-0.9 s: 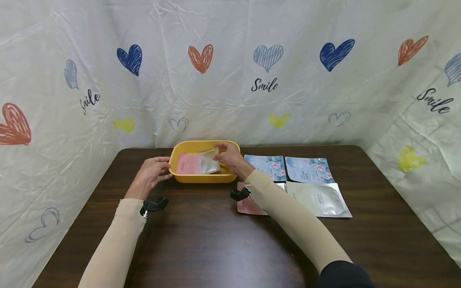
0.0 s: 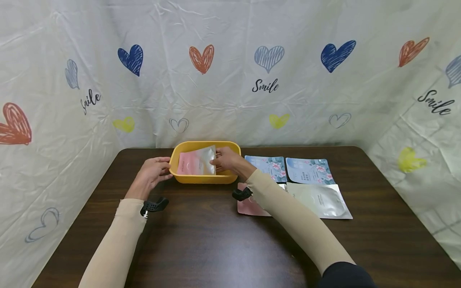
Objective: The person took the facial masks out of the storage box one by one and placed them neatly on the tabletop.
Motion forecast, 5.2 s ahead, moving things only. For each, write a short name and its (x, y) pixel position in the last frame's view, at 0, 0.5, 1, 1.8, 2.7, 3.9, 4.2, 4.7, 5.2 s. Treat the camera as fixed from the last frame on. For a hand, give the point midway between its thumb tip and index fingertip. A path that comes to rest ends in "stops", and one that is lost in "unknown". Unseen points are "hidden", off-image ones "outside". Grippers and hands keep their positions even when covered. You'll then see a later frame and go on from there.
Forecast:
pink and silver facial mask packet: (197, 162) (198, 160) (202, 157) (219, 156) (235, 164) (253, 181) (256, 186) (261, 197) (263, 211)
right hand: (214, 158) (218, 155) (225, 152) (245, 151) (265, 159) (284, 175) (287, 179) (291, 190) (292, 203)

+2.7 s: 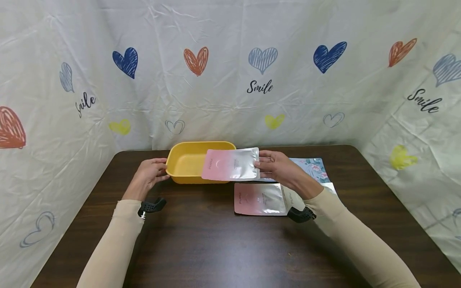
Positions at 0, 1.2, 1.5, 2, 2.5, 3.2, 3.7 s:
pink and silver facial mask packet: (231, 165) (249, 181) (252, 185) (257, 196) (259, 211) (262, 231) (264, 237)
right hand: (260, 159) (279, 174) (282, 179) (287, 189) (288, 202) (289, 222) (292, 227)

